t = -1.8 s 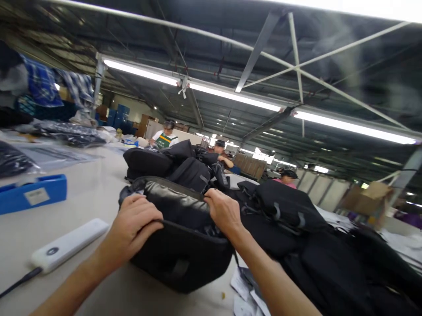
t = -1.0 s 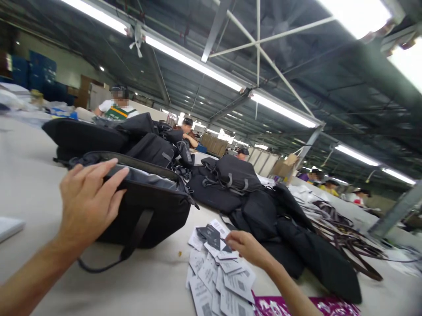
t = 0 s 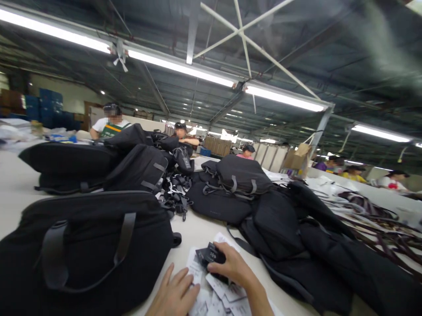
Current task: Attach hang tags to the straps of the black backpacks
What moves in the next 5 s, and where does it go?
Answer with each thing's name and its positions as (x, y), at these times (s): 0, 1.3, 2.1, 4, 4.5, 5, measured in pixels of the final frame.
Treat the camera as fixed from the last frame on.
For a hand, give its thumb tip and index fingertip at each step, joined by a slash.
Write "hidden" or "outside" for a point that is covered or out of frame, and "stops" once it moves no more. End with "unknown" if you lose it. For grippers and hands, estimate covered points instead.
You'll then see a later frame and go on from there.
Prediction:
black bag with gray handles: (86, 255) (86, 255) (86, 255) (81, 264) (61, 269) (76, 263)
black hang tag: (212, 256) (222, 262) hidden hidden hidden hidden
left hand: (178, 315)/(197, 290) (195, 258)/(201, 262) (197, 259)/(201, 265) (70, 195)/(65, 224) (33, 237)/(69, 219) (68, 223)/(61, 225)
right hand: (212, 269)/(214, 245) (232, 234)/(231, 243) (203, 266)/(206, 273) unknown

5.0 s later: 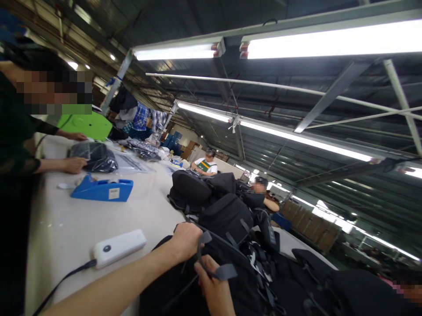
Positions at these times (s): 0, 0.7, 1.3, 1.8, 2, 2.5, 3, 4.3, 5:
black bag with gray handles: (194, 283) (197, 271) (209, 250) (209, 250) (209, 250) (209, 250) (209, 250) (209, 250) (221, 231)
black hang tag: hidden (194, 276) (197, 268) (194, 275) (194, 275) (194, 275) (194, 276) (194, 270) (223, 242)
left hand: (202, 243)/(197, 241) (191, 245)/(189, 249) (200, 243)/(199, 242) (198, 246)/(197, 255) (197, 246)/(196, 254) (198, 247)/(196, 256) (197, 247)/(196, 255) (194, 246)/(194, 254) (161, 212)/(162, 213)
right hand: (196, 260)/(195, 271) (202, 236)/(205, 227) (205, 244)/(201, 247) (203, 249)/(201, 252) (204, 249)/(200, 252) (202, 250)/(199, 255) (201, 252)/(199, 254) (200, 251)/(195, 253) (255, 232)/(258, 236)

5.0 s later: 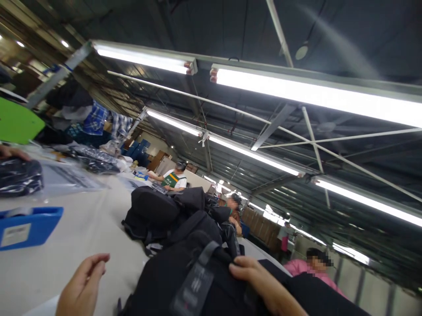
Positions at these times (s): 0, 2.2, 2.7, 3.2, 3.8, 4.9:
black bag with gray handles: (191, 281) (230, 252) stops
right hand: (229, 267)/(232, 272) (317, 315)/outside outside outside (174, 300)/(171, 290) (182, 291)/(172, 309)

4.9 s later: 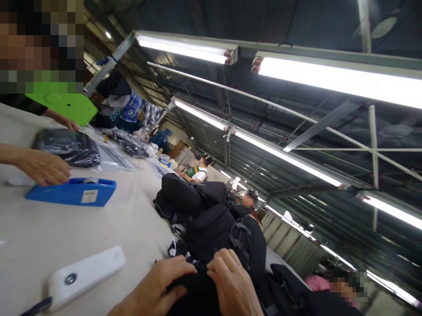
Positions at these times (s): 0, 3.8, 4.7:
black bag with gray handles: (194, 294) outside outside
left hand: (185, 292)/(196, 278) (190, 261)/(182, 267) (197, 292)/(186, 310)
right hand: (218, 269)/(210, 280) outside outside

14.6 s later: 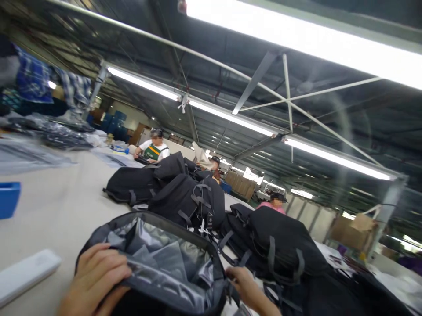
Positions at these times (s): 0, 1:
black bag with gray handles: (153, 268) (144, 283)
left hand: (119, 274)/(127, 276) (120, 271)/(124, 267)

